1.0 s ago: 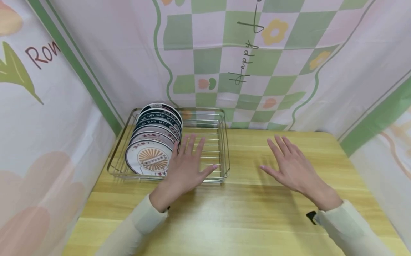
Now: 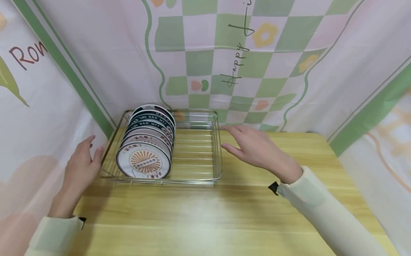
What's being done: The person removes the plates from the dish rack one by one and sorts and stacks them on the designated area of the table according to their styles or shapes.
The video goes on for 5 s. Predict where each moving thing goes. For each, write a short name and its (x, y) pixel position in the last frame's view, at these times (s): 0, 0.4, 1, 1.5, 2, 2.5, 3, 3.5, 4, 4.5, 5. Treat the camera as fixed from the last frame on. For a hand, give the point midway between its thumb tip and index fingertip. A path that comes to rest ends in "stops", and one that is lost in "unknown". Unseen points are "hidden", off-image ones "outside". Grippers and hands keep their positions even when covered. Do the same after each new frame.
white plate with orange sunburst: (144, 162) (144, 162) (144, 162) (144, 162) (144, 162) (144, 161) (143, 162) (143, 162) (144, 160) (147, 148) (162, 127)
left hand: (105, 140) (109, 148) (117, 153) stops
right hand: (231, 136) (208, 130) (178, 127) (154, 137) (150, 145) (151, 147) (150, 148) (150, 151) (152, 151) (159, 138) (178, 117)

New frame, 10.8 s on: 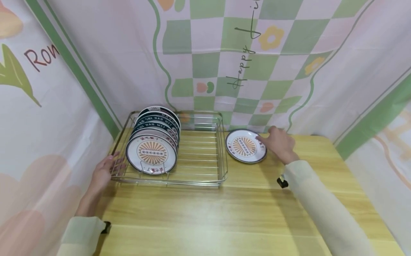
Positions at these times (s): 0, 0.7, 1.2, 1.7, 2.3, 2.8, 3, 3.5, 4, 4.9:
right hand: (271, 137) (239, 119) (203, 117) (175, 130) (159, 137) (159, 140) (159, 141) (159, 142) (159, 149) (157, 150)

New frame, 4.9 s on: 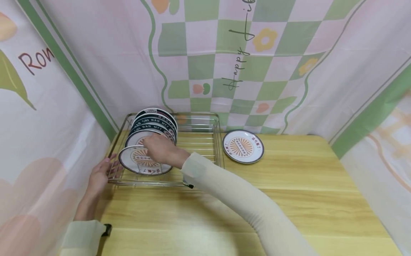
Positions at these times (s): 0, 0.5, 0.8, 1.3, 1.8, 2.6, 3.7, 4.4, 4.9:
white plate with orange sunburst: (146, 159) (145, 152) (148, 145) (161, 130) (193, 116) (239, 110) (263, 132) (261, 138) (256, 142)
right hand: (154, 151) (156, 145) (162, 139) (176, 125) (204, 109) (253, 105) (277, 124) (280, 134) (277, 141)

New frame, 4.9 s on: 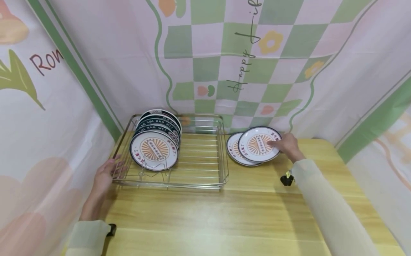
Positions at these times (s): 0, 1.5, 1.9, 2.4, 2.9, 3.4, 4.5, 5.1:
white plate with orange sunburst: (260, 144) (255, 148) (253, 149) (249, 148) stops
right hand: (282, 143) (276, 152) (274, 153) (270, 154) (269, 154) (272, 156) (246, 125) (212, 123)

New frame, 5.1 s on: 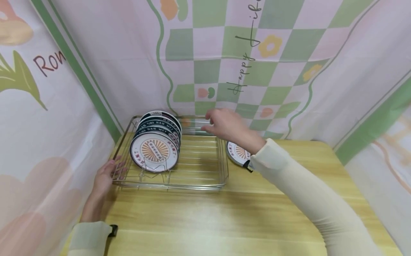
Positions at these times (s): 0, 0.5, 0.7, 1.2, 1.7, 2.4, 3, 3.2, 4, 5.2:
white plate with orange sunburst: (154, 151) (154, 151) (154, 151) (154, 151) (154, 151) (153, 153) (152, 155) (152, 155) (153, 152) (186, 128)
right hand: (213, 125) (186, 138) (178, 139) (173, 142) (173, 144) (166, 144) (165, 147) (164, 148) (164, 143) (199, 121)

